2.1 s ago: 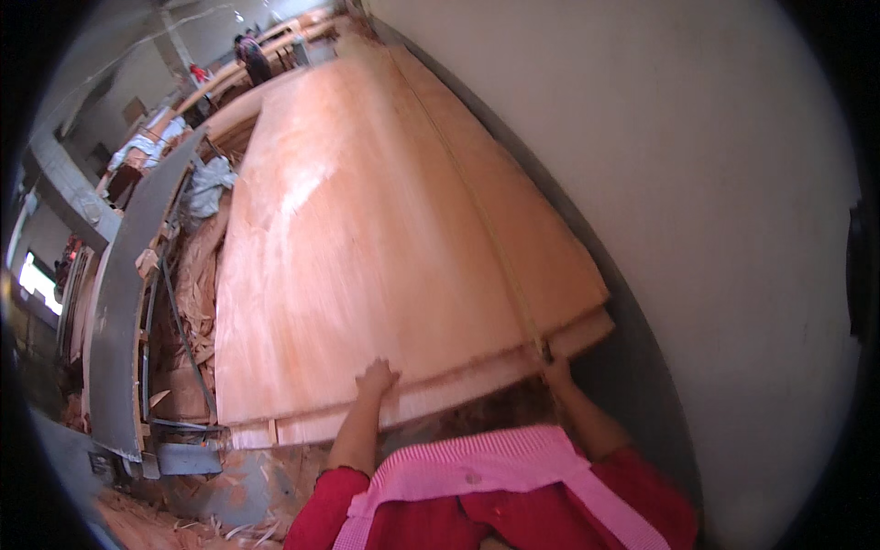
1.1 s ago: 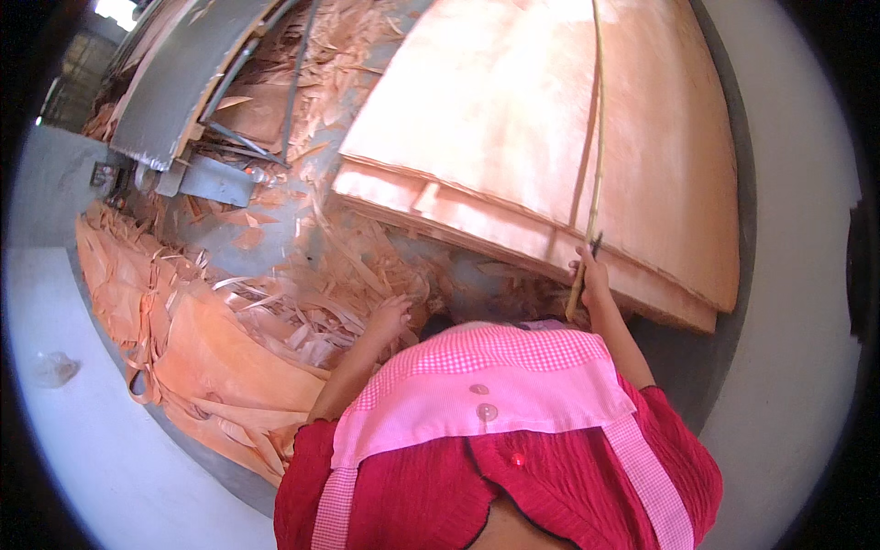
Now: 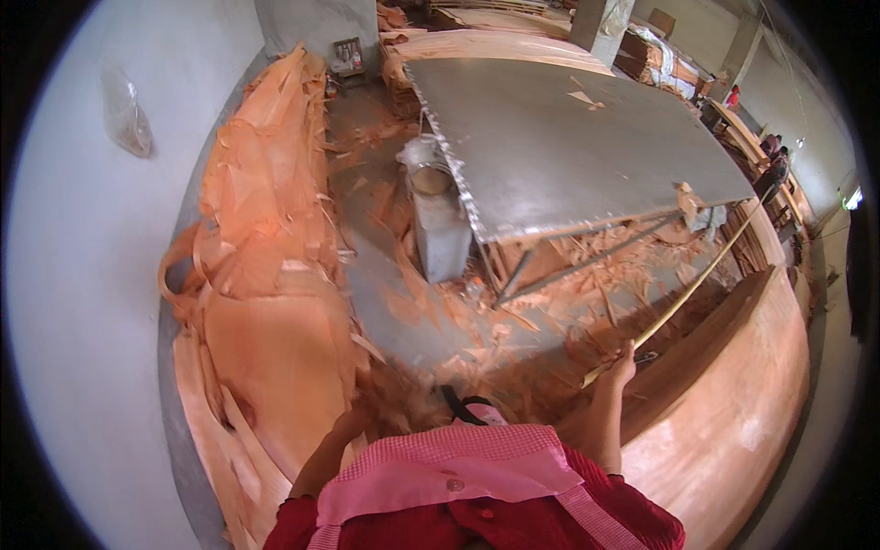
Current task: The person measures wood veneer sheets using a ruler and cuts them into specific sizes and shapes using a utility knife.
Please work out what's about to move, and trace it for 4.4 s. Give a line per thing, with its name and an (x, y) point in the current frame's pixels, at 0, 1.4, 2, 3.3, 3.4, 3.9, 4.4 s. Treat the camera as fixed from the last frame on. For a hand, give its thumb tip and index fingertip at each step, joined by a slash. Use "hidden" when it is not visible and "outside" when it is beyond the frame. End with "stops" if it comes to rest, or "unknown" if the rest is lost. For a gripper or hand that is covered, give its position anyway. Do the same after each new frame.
long bamboo stick: (694, 286) (475, 37) (450, 10) hidden hidden outside hidden
black utility knife: (642, 359) hidden hidden (407, 75) (407, 71) (391, 37) (386, 52)
curled rectangular veneer offcut: hidden (422, 62) (422, 62) (431, 58) (428, 56) (414, 42) (325, 34)
tapered veneer offcut: hidden hidden (424, 63) (424, 64) (422, 60) (413, 26) (340, 24)
left hand: (367, 419)/(366, 419) (328, 118)/(330, 120) (315, 100)/(313, 103) (404, 50)/(405, 50) (401, 49)/(403, 49) (387, 36)/(390, 36) (300, 42)/(300, 43)
right hand: (633, 339)/(624, 352) (491, 105)/(490, 114) (473, 94)/(481, 98) (403, 74)/(403, 76) (403, 70)/(403, 71) (387, 36)/(388, 38) (381, 54)/(382, 55)

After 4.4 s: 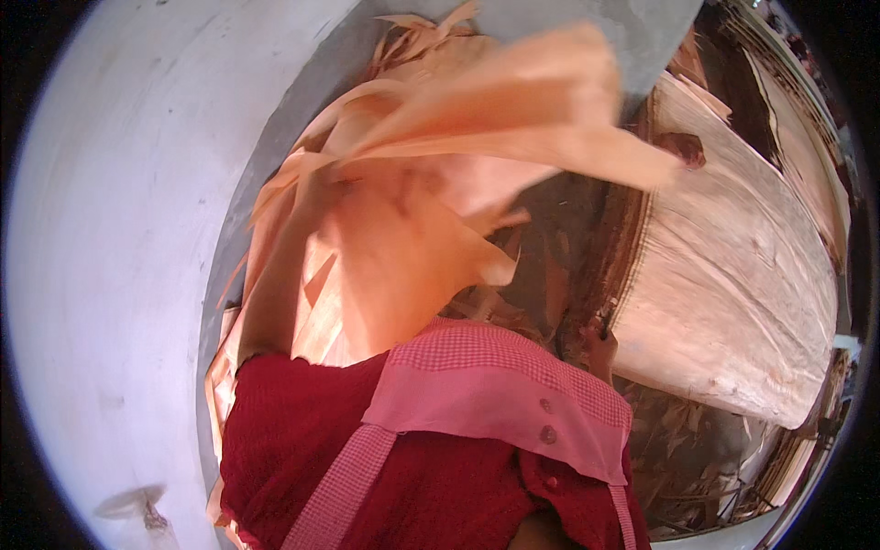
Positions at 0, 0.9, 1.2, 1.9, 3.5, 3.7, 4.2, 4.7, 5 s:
black utility knife: (605, 324) (602, 355) (625, 304) hidden (682, 188) (672, 173) (639, 127) (553, 105) (569, 155)
curled rectangular veneer offcut: (481, 89) (424, 115) (424, 115) (419, 112) (435, 86) (435, 86) (435, 86) (435, 86) hidden
reddish-brown cloth bundle: (681, 148) (681, 148) (681, 148) (681, 148) (671, 152) (674, 162) (629, 124) (450, 73) (444, 68)
left hand: (347, 181)/(352, 175) (459, 290)/(463, 286) (438, 251)/(436, 247) (398, 222)/(401, 227) (417, 165)/(411, 167) (459, 168)/(460, 168) (598, 104)/(615, 85) (428, 73)/(428, 72) (435, 79)/(434, 74)
right hand: (589, 325)/(591, 318) (592, 356)/(587, 358) (615, 307)/(611, 312) (580, 166)/(588, 179) (673, 176)/(677, 187) (677, 177)/(674, 188) (633, 129)/(628, 126) (545, 102)/(549, 105) (565, 155)/(568, 160)

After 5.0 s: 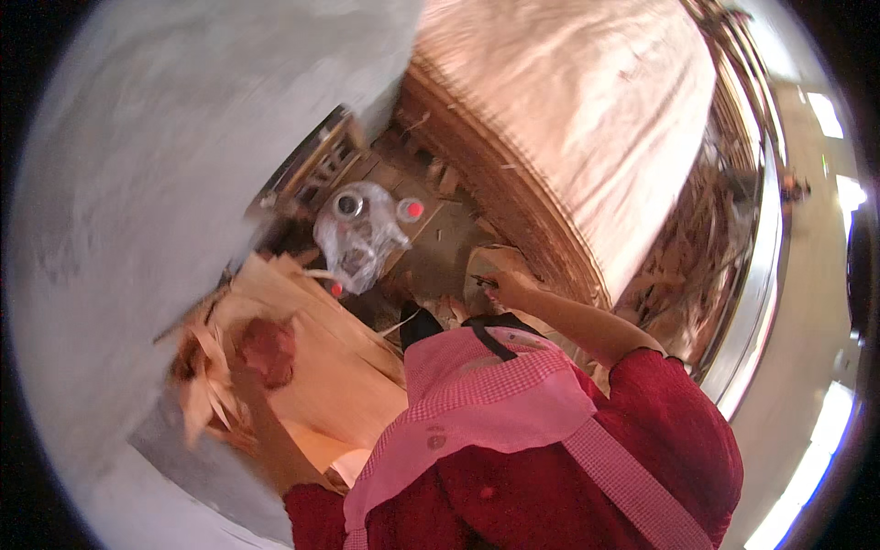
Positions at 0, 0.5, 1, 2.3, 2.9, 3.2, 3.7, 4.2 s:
long bamboo stick: hidden (755, 381) (755, 381) (761, 354) (758, 322) (728, 239) (697, 167) (674, 144)
black utility knife: (485, 282) (615, 374) (650, 433) (703, 402) (677, 365) (645, 326) (577, 284) (633, 243)
left hand: (286, 373)/(275, 367) (435, 346)/(429, 336) (578, 334)/(576, 323) (597, 411)/(593, 406) (577, 409)/(573, 400) (618, 328)/(605, 320) (572, 278)/(566, 280) (536, 248)/(530, 238)
right hand: (490, 293)/(486, 282) (609, 380)/(606, 381) (651, 430)/(651, 429) (700, 406)/(702, 405) (700, 374)/(698, 376) (639, 325)/(636, 328) (578, 288)/(576, 293) (630, 243)/(632, 238)

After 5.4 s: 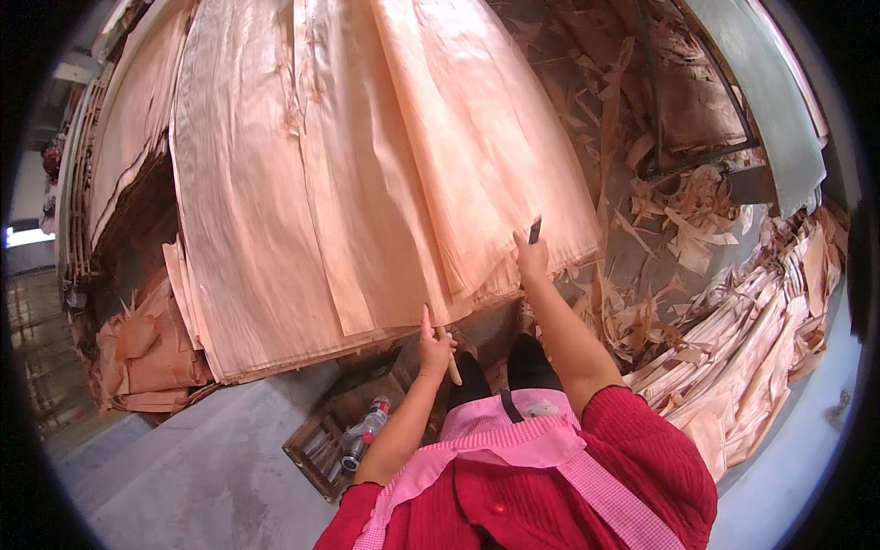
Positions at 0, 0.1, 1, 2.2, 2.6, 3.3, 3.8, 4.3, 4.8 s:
long bamboo stick: (452, 367) (454, 369) (308, 457) (314, 477) (316, 465) (313, 490) (333, 477) (467, 425) (672, 359)
black utility knife: (533, 232) (522, 250) (594, 251) (467, 248) (471, 259) (396, 300) (378, 304) (404, 312) (658, 246)
large split veneer sheet: (371, 158) (381, 152) (357, 120) (189, 173) (204, 177) (188, 221) (194, 195) (209, 218) (358, 177)
left hand: (447, 337)/(423, 307) (448, 336)/(424, 306) (275, 376)/(278, 380) (282, 423)/(291, 422) (291, 417)/(299, 418) (277, 441)/(293, 455) (304, 426)/(313, 432) (436, 383)/(434, 368) (376, 416)/(383, 382)
right hand: (519, 235)/(524, 242) (506, 239)/(508, 250) (583, 240)/(586, 247) (445, 257)/(451, 237) (451, 271)/(455, 256) (391, 322)/(390, 313) (373, 332)/(379, 316) (386, 332)/(392, 339) (642, 264)/(644, 271)

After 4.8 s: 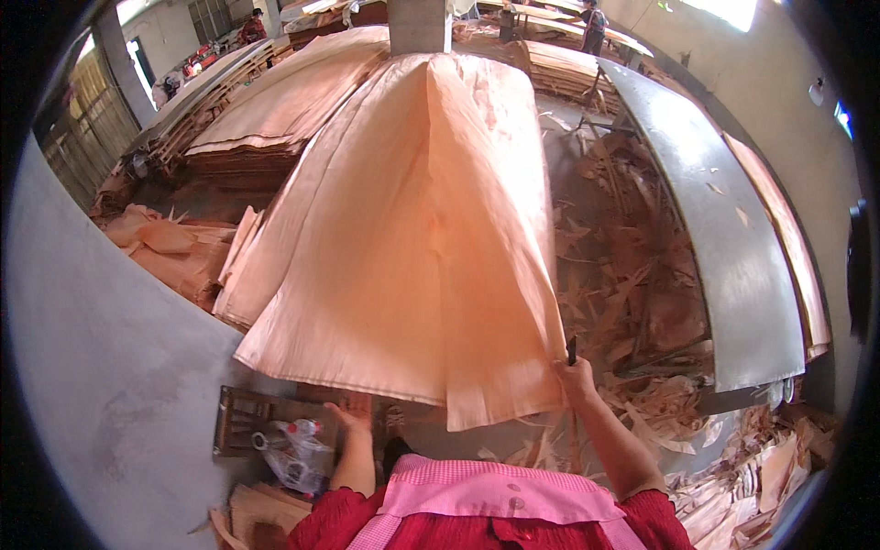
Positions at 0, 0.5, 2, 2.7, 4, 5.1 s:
long bamboo stick: (564, 438) (698, 430) hidden (773, 405) (788, 391) (784, 293)
black utility knife: (571, 353) (698, 348) (779, 363) (769, 379) (783, 404) (780, 397)
large split veneer sheet: (426, 241) (552, 243) (716, 265) (723, 268) (739, 265) (749, 284)
left hand: (322, 405)/(341, 392) (465, 362)/(460, 357) (696, 367)/(693, 364) (733, 354)/(735, 334) (729, 361)/(727, 340) (738, 395)/(742, 368)
right hand: (556, 362)/(556, 368) (684, 355)/(683, 357) (772, 364)/(769, 364) (766, 379)/(763, 388) (776, 404)/(774, 407) (774, 400)/(773, 404)

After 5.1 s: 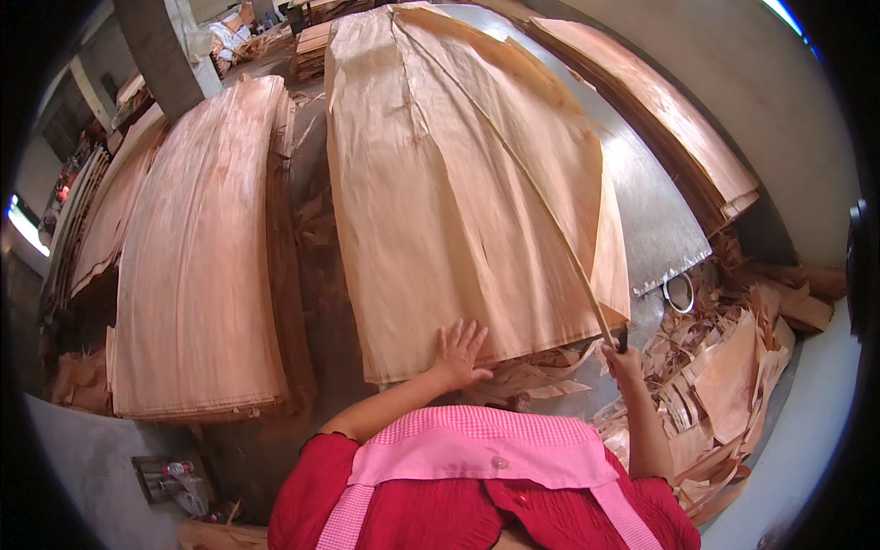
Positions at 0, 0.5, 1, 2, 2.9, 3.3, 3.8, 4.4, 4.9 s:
long bamboo stick: (529, 179) (567, 167) (578, 134) (586, 174) (620, 228) stops
black utility knife: (622, 340) (635, 285) (656, 253) (640, 256) (621, 317) (676, 338) (730, 328) (706, 287) (627, 296)
large split veneer sheet: (467, 192) (476, 202) (491, 177) (489, 214) (505, 240) stops
strip of white tape: hidden hidden hidden (603, 319) (587, 348) (644, 342) (712, 322) (676, 314) hidden
left hand: (487, 370)/(481, 328) (471, 354)/(478, 332) (513, 338)/(519, 320) (505, 349)/(510, 334) (551, 370)/(558, 355) (594, 380)/(598, 369) (665, 323)/(665, 301) (654, 337)/(654, 334) (541, 347)/(548, 326)
right hand: (605, 348)/(607, 354) (630, 289)/(648, 273) (657, 258)/(660, 261) (635, 261)/(637, 262) (610, 314)/(607, 316) (667, 333)/(660, 333) (722, 326)/(719, 318) (702, 278)/(700, 275) (620, 312)/(607, 304)

